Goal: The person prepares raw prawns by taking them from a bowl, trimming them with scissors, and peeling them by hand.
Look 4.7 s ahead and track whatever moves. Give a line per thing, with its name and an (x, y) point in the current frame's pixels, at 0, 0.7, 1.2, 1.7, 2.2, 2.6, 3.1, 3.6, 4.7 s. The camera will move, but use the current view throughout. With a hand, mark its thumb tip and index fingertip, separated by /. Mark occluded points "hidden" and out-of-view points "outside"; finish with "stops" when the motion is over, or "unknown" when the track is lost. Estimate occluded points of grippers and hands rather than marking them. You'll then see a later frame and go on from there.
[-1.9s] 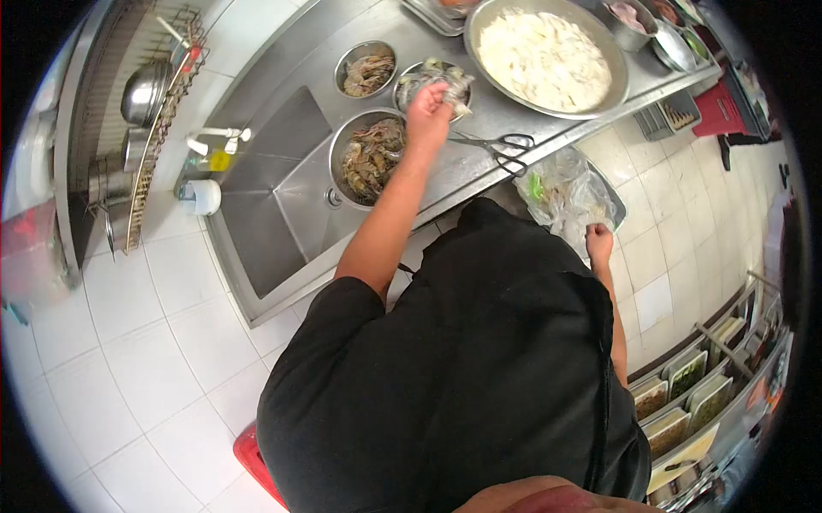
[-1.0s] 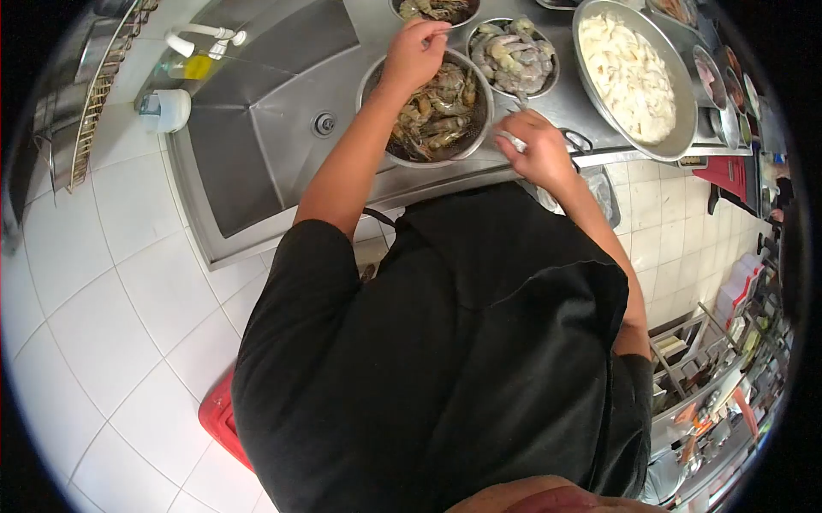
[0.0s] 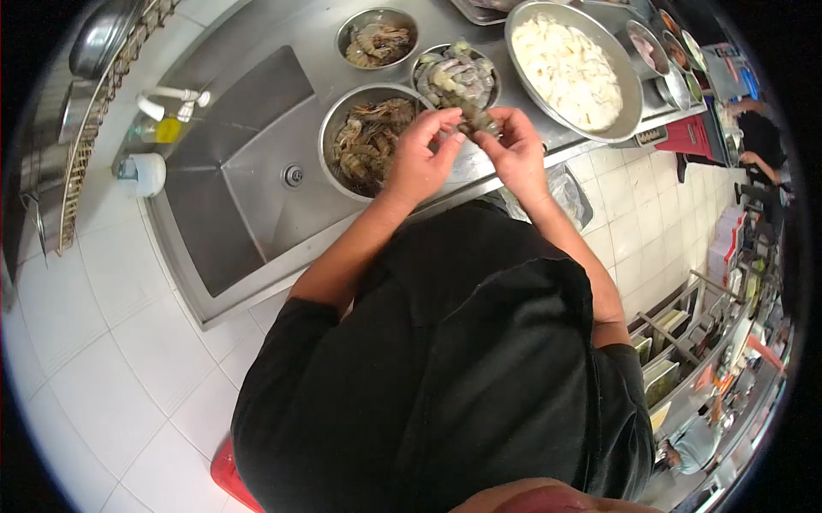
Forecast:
black-handled kitchen scissors: (515, 152) (515, 152) (518, 155) (583, 213) (611, 255) (615, 254) (615, 257) (620, 249) (630, 260)
whole raw prawn with orange-tinted head: (473, 118) (516, 141) (492, 131) (537, 149) (595, 184) (607, 192) (612, 195) (612, 200) (611, 187)
left hand: (459, 136)/(460, 114) (509, 151)/(505, 129) (489, 138)/(483, 118) (543, 151)/(541, 133) (603, 188)/(608, 174) (613, 198)/(619, 184) (617, 202)/(623, 190) (618, 208)/(625, 197) (616, 193)/(616, 181)
right hand: (476, 133)/(486, 114) (559, 159)/(558, 143) (544, 173)/(541, 153) (583, 228)/(588, 210) (619, 264)/(605, 259) (624, 263)/(609, 264) (628, 267)/(608, 268) (634, 256)/(616, 260) (644, 271)/(623, 270)

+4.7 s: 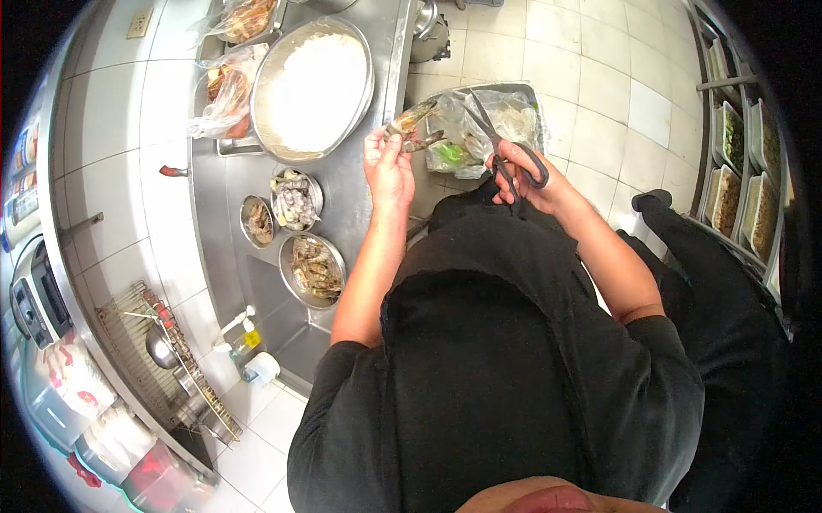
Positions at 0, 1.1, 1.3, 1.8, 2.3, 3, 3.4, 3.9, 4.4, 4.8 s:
black-handled kitchen scissors: (497, 142) (493, 138) (501, 137) (513, 149) (472, 162) (446, 178) (403, 174) (366, 179) stops
whole raw prawn with orange-tinted head: (408, 121) (407, 123) (404, 128) (356, 163) (276, 228) (257, 221) hidden hidden hidden hidden
raw grey-green prawn: hidden hidden hidden hidden hidden hidden (299, 291) (305, 294) (298, 245) (345, 187)
left hand: (396, 136)/(386, 127) (398, 137)/(384, 127) (392, 138)/(380, 130) (337, 175)/(330, 169) (261, 242)/(256, 238) (241, 232)/(234, 231) (301, 294)/(297, 284) (309, 297)/(301, 290) (299, 249)/(284, 234) (342, 193)/(336, 184)
right hand: (507, 139)/(492, 166) (489, 134)/(485, 157) (488, 145)/(495, 157) (489, 159)/(495, 162) (446, 182)/(452, 168) (420, 209)/(425, 191) (390, 205)/(384, 189) (360, 193)/(345, 187) (303, 244)/(291, 229) (345, 194)/(346, 188)

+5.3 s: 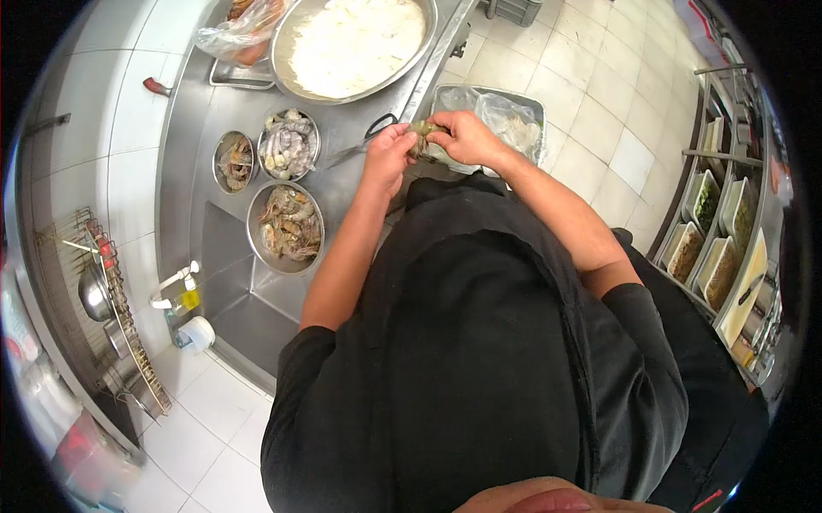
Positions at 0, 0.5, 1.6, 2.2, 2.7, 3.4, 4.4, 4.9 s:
raw grey-green prawn: (423, 132) (448, 133) (423, 122) (431, 120) (445, 121) stops
left hand: (414, 134)/(416, 128) (438, 129)/(442, 126) (428, 127)/(429, 115) (428, 125)/(431, 111) (434, 124)/(440, 110) (444, 131)/(450, 112) (446, 120)/(442, 110) (444, 126)/(440, 116)
right hand: (431, 137)/(431, 130) (463, 136)/(462, 127) (433, 127)/(435, 120) (441, 125)/(436, 111) (465, 123)/(452, 113) (459, 113)/(456, 120) (453, 124)/(458, 114) (463, 121)/(467, 120)

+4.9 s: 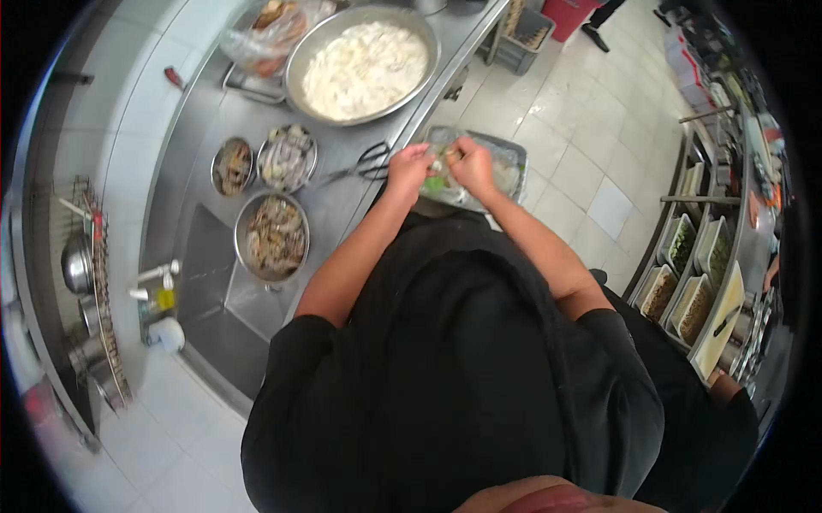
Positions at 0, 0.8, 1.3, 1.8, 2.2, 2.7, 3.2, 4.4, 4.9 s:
raw grey-green prawn: (438, 155) (433, 153) (425, 162) (433, 161) (424, 160) (426, 157) (422, 161) (280, 151) hidden
left hand: (432, 157)/(429, 148) (427, 152)/(430, 145) (422, 158)/(425, 153) (430, 161)/(433, 154) (421, 157)/(425, 150) (420, 156)/(422, 147) (417, 157)/(417, 150) (283, 158)/(276, 147) (239, 224)/(232, 217)
right hand: (450, 153)/(454, 152) (443, 154)/(441, 141) (435, 160)/(435, 154) (451, 151)/(447, 148) (484, 144)/(479, 138) (443, 154)/(437, 155) (456, 158)/(450, 151) (478, 153)/(479, 145) (423, 159)/(422, 154)

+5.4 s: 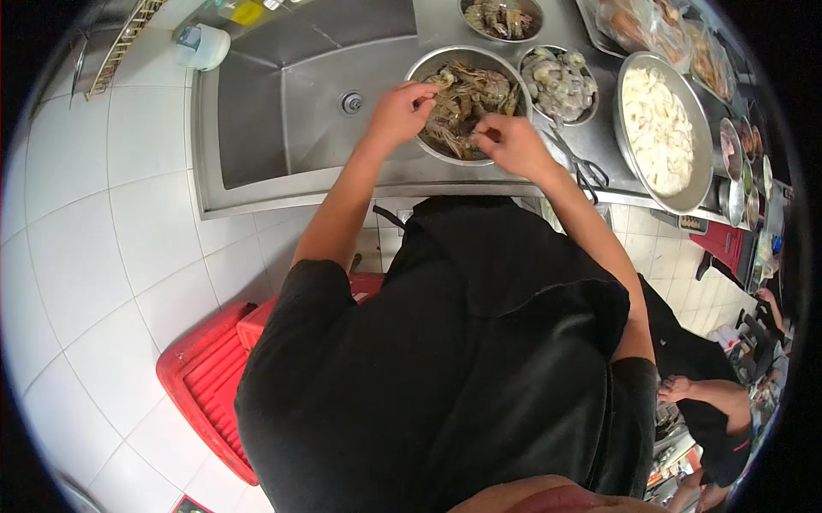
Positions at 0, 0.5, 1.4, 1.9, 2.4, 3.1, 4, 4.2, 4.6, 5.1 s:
black-handled kitchen scissors: (575, 162) (575, 162) (577, 160) (569, 166) (596, 219) (616, 276) (619, 289) (617, 283) (614, 285) (610, 284)
whole raw brown prawn: (460, 132) (451, 113) (471, 103) (508, 106) (574, 159) (640, 252) (641, 258) stops
left hand: (431, 100)/(437, 88) (439, 107)/(450, 96) (455, 107)/(463, 92) (488, 106)/(496, 88) (553, 157)/(566, 136) (633, 235)/(643, 226) (636, 242)/(644, 233) (634, 241)/(643, 233) (633, 246)/(643, 239) (630, 247)/(640, 240)
right hand: (477, 141)/(484, 135) (456, 133)/(465, 122) (589, 160)/(587, 150) (589, 191)/(591, 171) (596, 245)/(605, 227) (621, 310)/(638, 297) (632, 318)/(643, 305) (625, 317)/(638, 304) (622, 318)/(636, 305) (621, 314)/(629, 304)

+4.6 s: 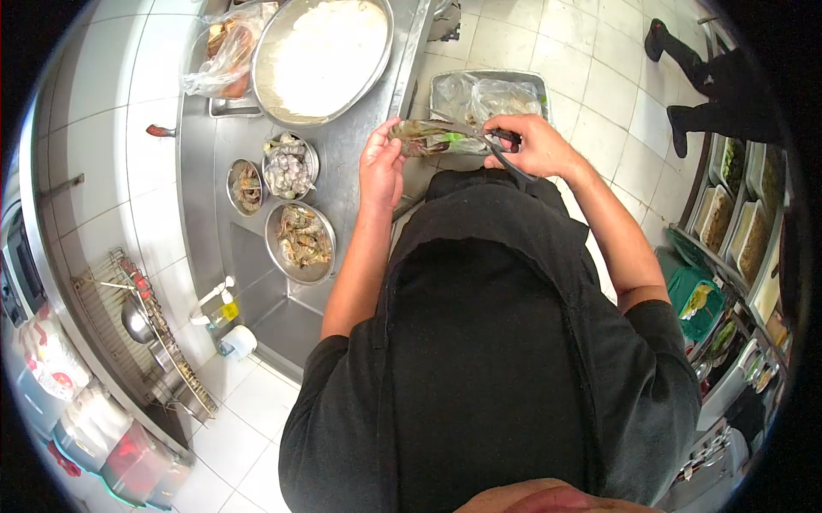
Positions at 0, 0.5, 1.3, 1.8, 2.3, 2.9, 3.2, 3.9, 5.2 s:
black-handled kitchen scissors: (485, 139) (487, 142) (511, 144) (525, 142) (502, 130) (511, 131) (513, 132) (505, 127) (492, 124)
whole raw brown prawn: (415, 131) (421, 131) (461, 127) (455, 122) (453, 117) (448, 117) (438, 103) (433, 101) (441, 103)
left hand: (399, 141)/(398, 119) (402, 142)/(402, 120) (444, 135)/(449, 120) (438, 133)/(438, 114) (435, 131)/(435, 112) (430, 129)/(428, 110) (421, 116)/(415, 100) (417, 114)/(412, 98) (424, 117)/(421, 100)
right hand: (492, 165)/(488, 132) (491, 162)/(491, 139) (507, 160)/(513, 156) (526, 148)/(531, 164) (504, 130)/(509, 151) (504, 136)/(514, 152) (516, 134)/(517, 156) (504, 129)/(507, 151) (486, 126)/(494, 143)

